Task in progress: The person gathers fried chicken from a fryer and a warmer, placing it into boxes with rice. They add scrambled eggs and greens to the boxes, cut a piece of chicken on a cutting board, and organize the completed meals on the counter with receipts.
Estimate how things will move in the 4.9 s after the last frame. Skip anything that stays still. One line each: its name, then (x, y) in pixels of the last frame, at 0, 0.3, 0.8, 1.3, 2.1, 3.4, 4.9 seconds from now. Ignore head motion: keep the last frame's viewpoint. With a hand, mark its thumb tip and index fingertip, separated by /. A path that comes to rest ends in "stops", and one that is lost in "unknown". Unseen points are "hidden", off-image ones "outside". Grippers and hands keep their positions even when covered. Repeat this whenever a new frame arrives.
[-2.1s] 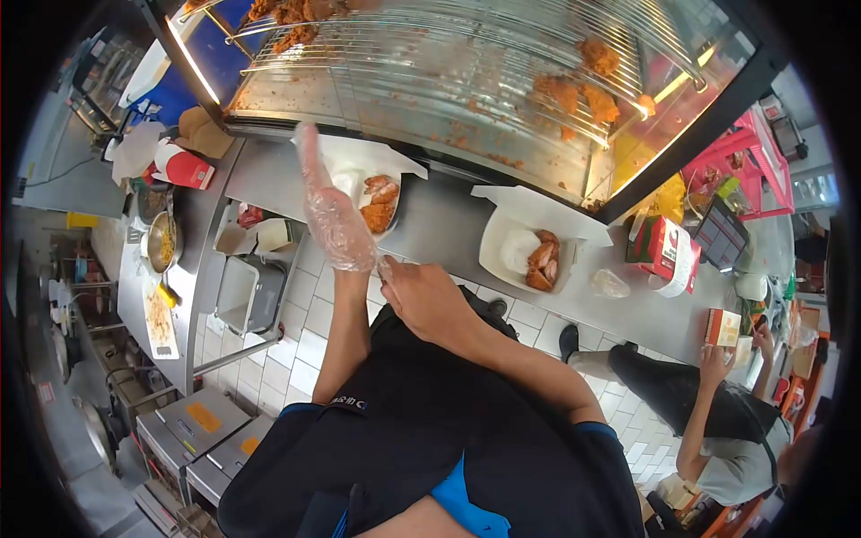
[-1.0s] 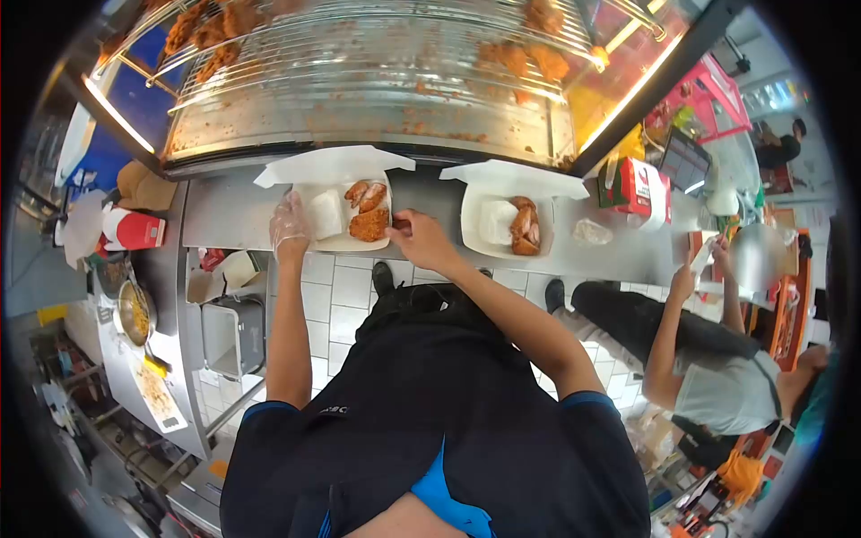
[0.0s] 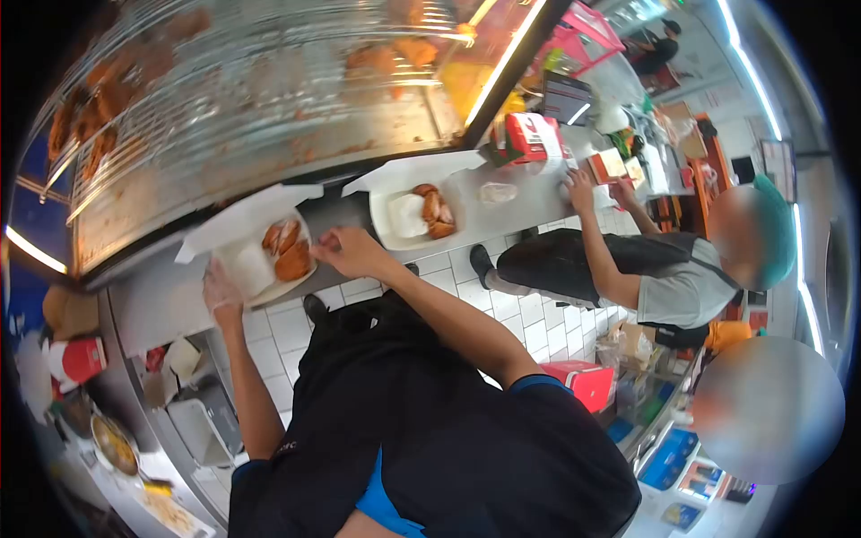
orange plastic scoop: hidden hidden (497, 77) (462, 76) (495, 105) (409, 203) (478, 94)
portion of scrambled egg: hidden hidden hidden hidden (481, 111) (388, 230) (388, 230)
left hand: (221, 276)/(212, 257) (223, 287)/(213, 281) (412, 225)/(402, 231) (531, 155)/(523, 152) (474, 121)/(484, 127) (372, 244)/(359, 239) (475, 118)/(487, 125)
right hand: (319, 246)/(331, 243) (512, 146)/(521, 135) (525, 124)/(524, 102) (471, 66)/(467, 67) (501, 101)/(492, 102) (432, 221)/(422, 206) (492, 91)/(484, 89)

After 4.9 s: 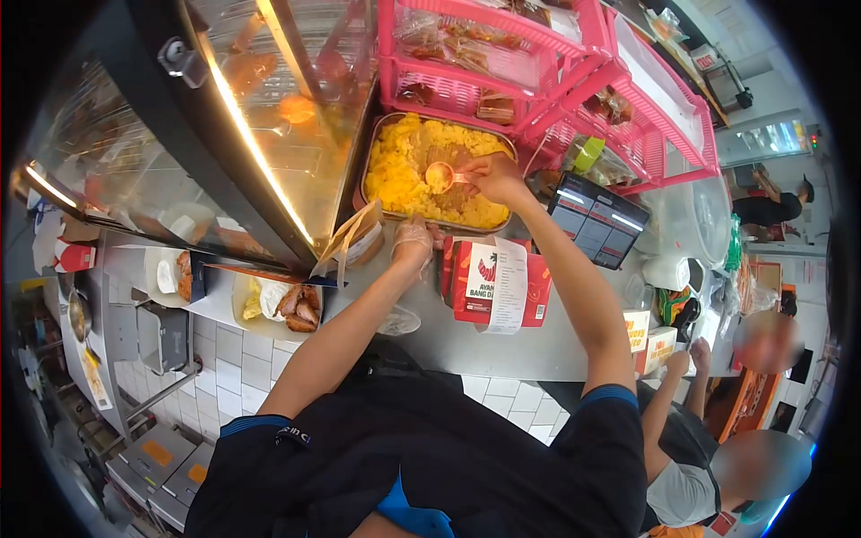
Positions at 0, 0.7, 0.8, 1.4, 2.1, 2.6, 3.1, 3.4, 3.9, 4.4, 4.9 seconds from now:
orange plastic scoop: (443, 176) (445, 200) (443, 201) (476, 146) (500, 204) (202, 258) (217, 250) (351, 299) (468, 155) stops
portion of scrambled egg: hidden hidden hidden (464, 143) (462, 212) (172, 274) (181, 278) stops
left hand: (420, 211)/(436, 224) (424, 212)/(436, 223) (426, 213)/(437, 225) (444, 212)/(456, 225) (195, 344)/(206, 335) (144, 298)/(144, 291) (142, 305)/(146, 298) (167, 329)/(175, 325) (259, 357)/(259, 361) (334, 378)/(332, 386) (346, 394)/(345, 400)
right hand: (464, 177)/(457, 171) (469, 205)/(454, 199) (464, 206)/(451, 203) (498, 158)/(489, 151) (486, 251)/(484, 225) (172, 291)/(174, 280) (185, 284)/(186, 274) (296, 358)/(304, 333) (649, 186)/(653, 183) (649, 216)/(644, 209) (701, 183)/(698, 183)

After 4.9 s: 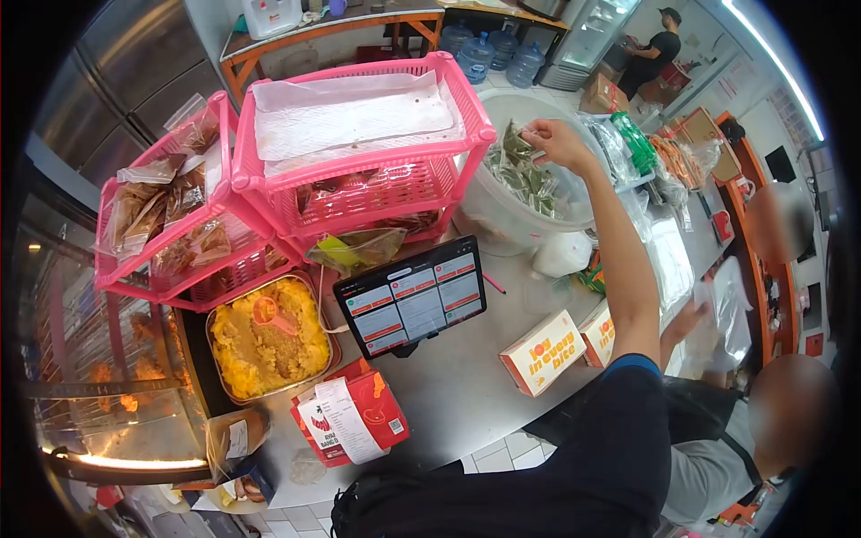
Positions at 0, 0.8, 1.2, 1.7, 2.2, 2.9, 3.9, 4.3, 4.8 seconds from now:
white takeaway box with rice and fried chicken: (172, 489) (172, 489) (172, 489) (172, 489) (178, 487) (230, 510) (258, 486) stops
white takeaway box with rice and sliced roast chicken: (239, 494) (239, 494) (239, 494) (239, 494) (249, 471) (304, 501) (399, 453) stops
portion of scrambled egg: (221, 496) (221, 496) (221, 496) (221, 496) (221, 496) (284, 532) (366, 479) stops
portion of scrambled egg: (176, 491) (176, 491) (176, 491) (176, 491) (183, 487) (234, 510) (269, 477) stops
small clear packet of greens: (519, 140) outside outside hidden hidden (276, 512) (374, 455) stops
small clear packet of greens: (515, 148) outside outside (157, 497) (182, 497) (217, 495) (248, 471) stops
left hand: (339, 522)/(344, 527) outside/(233, 524) outside/(205, 534) (154, 499)/(146, 493) (160, 479)/(152, 474) (193, 501)/(189, 493) (356, 483)/(349, 467) (328, 497)/(322, 483) (359, 486)/(351, 475)
right hand: (521, 136)/(521, 138) outside (216, 537)/(212, 529) (213, 488)/(210, 484) (265, 488)/(275, 484) (351, 524)/(358, 521) (442, 435)/(447, 433) (437, 456)/(440, 443) (433, 453)/(437, 447)

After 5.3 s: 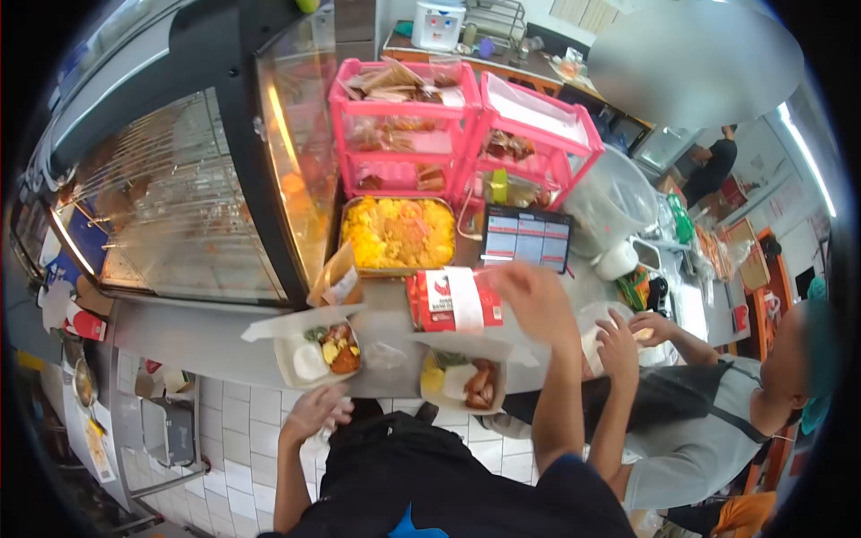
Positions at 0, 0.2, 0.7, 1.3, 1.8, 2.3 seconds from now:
white takeaway box with rice and fried chicken: (320, 351) (320, 351) (320, 351) (320, 351) (320, 351) (305, 376)
portion of scrambled egg: (331, 350) (331, 350) (331, 350) (331, 350) (324, 363) (317, 377)
small clear packet of greens: (315, 335) (315, 335) (315, 335) (315, 335) (315, 335) (297, 366)
brown sauce sachet: hidden hidden (433, 100) (482, 332) (369, 351) (311, 358)
left hand: (337, 392)/(344, 389) (291, 427)/(295, 429) (291, 452)/(292, 457) (296, 454)/(295, 447) (273, 366)/(268, 354) (258, 359)/(259, 347)
right hand: (491, 271)/(489, 269) (448, 73)/(455, 62) (440, 83)/(447, 88) (494, 314)/(500, 314) (336, 372)/(337, 358) (502, 395)/(499, 396)

